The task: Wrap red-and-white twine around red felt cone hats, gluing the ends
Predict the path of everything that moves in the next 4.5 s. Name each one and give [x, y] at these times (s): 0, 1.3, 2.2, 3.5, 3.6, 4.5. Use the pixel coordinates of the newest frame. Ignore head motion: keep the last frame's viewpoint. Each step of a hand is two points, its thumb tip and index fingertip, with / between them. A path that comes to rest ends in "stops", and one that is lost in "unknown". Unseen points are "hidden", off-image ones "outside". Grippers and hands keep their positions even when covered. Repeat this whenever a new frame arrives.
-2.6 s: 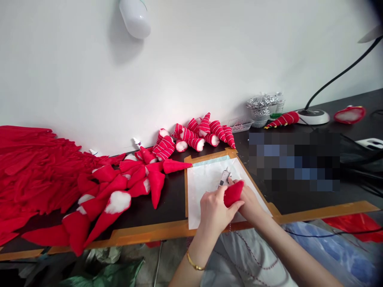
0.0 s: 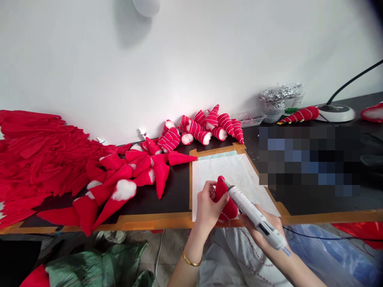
red felt cone hat: [226, 201] [235, 199] stops
white hot glue gun: [257, 218] [256, 191] [259, 193] [254, 195] [254, 195] hidden
red-and-white twine: [226, 218] [220, 211] [206, 212] [212, 207] stops
left hand: [227, 194]/[220, 189] [216, 184]/[211, 186] [208, 172]/[205, 178] [234, 182]/[224, 185] [233, 181]/[224, 184] [230, 178]/[222, 182]
right hand: [243, 213]/[252, 226] [236, 198]/[240, 191] [239, 200]/[242, 194] [235, 201]/[237, 185] [235, 201]/[236, 185] unknown

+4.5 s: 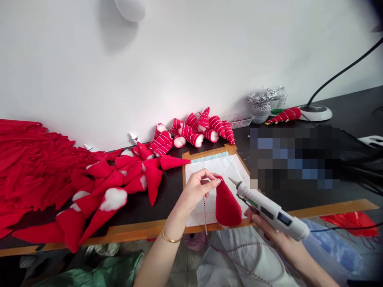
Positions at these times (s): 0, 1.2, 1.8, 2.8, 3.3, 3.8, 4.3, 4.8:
white hot glue gun: hidden [260, 208] [260, 208] [260, 206] [258, 207] [261, 208] [259, 205] [241, 168]

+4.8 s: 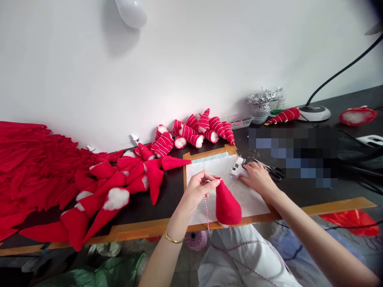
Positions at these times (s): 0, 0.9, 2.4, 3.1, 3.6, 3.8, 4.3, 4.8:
red felt cone hat: [227, 205] [239, 241] [220, 197] [218, 196] [217, 201] [213, 206] [220, 205] [216, 198]
red-and-white twine: [207, 212] [246, 198] [213, 202] [214, 199] [217, 199] [219, 199] [224, 193] [221, 196]
left hand: [221, 182]/[214, 185] [244, 230]/[240, 215] [220, 206]/[213, 197] [220, 202]/[213, 194] [226, 211]/[219, 193] [223, 204]/[215, 190] [223, 208]/[222, 192] unknown
right hand: [239, 174]/[241, 170] [248, 186]/[231, 194] [217, 205]/[219, 214] [218, 204]/[220, 213] [220, 200]/[223, 210] [222, 203]/[222, 212] [227, 197]/[226, 205] [222, 204]/[221, 208]

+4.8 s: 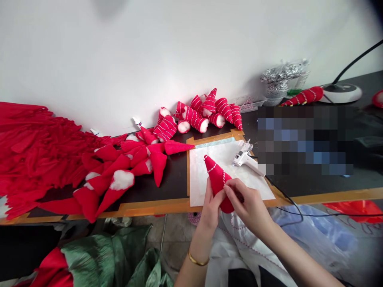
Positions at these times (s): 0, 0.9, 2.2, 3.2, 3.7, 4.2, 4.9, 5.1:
red felt cone hat: [220, 183] [221, 181] [219, 177] [233, 185] [229, 183] [230, 188] [225, 187] [227, 188]
red-and-white twine: [224, 180] [222, 181] [222, 179] [238, 187] [239, 186] [239, 190] [236, 184] [235, 187]
right hand: [225, 188]/[224, 192] [227, 187]/[226, 193] [228, 188]/[227, 195] [243, 187]/[249, 199] [245, 182]/[250, 197] [241, 183]/[247, 200] [240, 183]/[243, 193] [241, 180]/[244, 196]

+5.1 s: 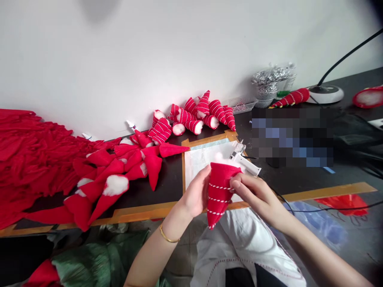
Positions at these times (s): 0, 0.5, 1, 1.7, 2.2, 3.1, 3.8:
red felt cone hat: [220, 190] [216, 186] [212, 183] [212, 188] [218, 190] [218, 191] [222, 184]
red-and-white twine: [227, 189] [227, 188] [225, 185] [229, 183] [226, 184] [226, 179] [235, 169]
left hand: [217, 171]/[227, 174] [227, 177]/[225, 169] [218, 170]/[219, 171] [207, 170]/[224, 178] [223, 185]/[219, 166] [219, 180]/[218, 171] [208, 170]/[226, 172]
right hand: [232, 182]/[236, 198] [227, 185]/[230, 176] [263, 170]/[260, 154] [232, 181]/[235, 176] [227, 181]/[231, 182] [229, 177]/[230, 174] [237, 165]/[238, 170]

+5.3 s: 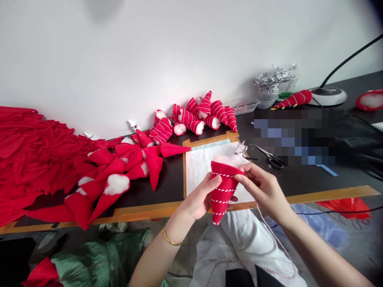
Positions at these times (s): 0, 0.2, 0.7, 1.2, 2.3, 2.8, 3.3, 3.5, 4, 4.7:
red felt cone hat: [223, 188] [222, 192] [218, 192] [215, 190] [219, 193] [213, 193] [214, 190] [211, 188] [214, 188] [223, 172]
red-and-white twine: [232, 177] [229, 180] [230, 178] [228, 180] [227, 184] [230, 178] [228, 184] [225, 181] [224, 181] [230, 177]
left hand: [220, 178]/[227, 176] [224, 181]/[228, 175] [217, 176]/[225, 181] [211, 170]/[222, 177] [220, 179]/[222, 174] [205, 174]/[223, 182] [222, 184]/[215, 172] [223, 186]/[209, 169] [213, 176]/[217, 174] [213, 178]/[204, 153]
right hand: [235, 175]/[237, 179] [233, 179]/[234, 182] [234, 177]/[233, 172] [231, 185]/[227, 180] [228, 181]/[228, 183] [232, 178]/[230, 178] [230, 185]/[228, 174] [228, 185]/[227, 182] [222, 186]/[226, 183] [227, 180]/[234, 188]

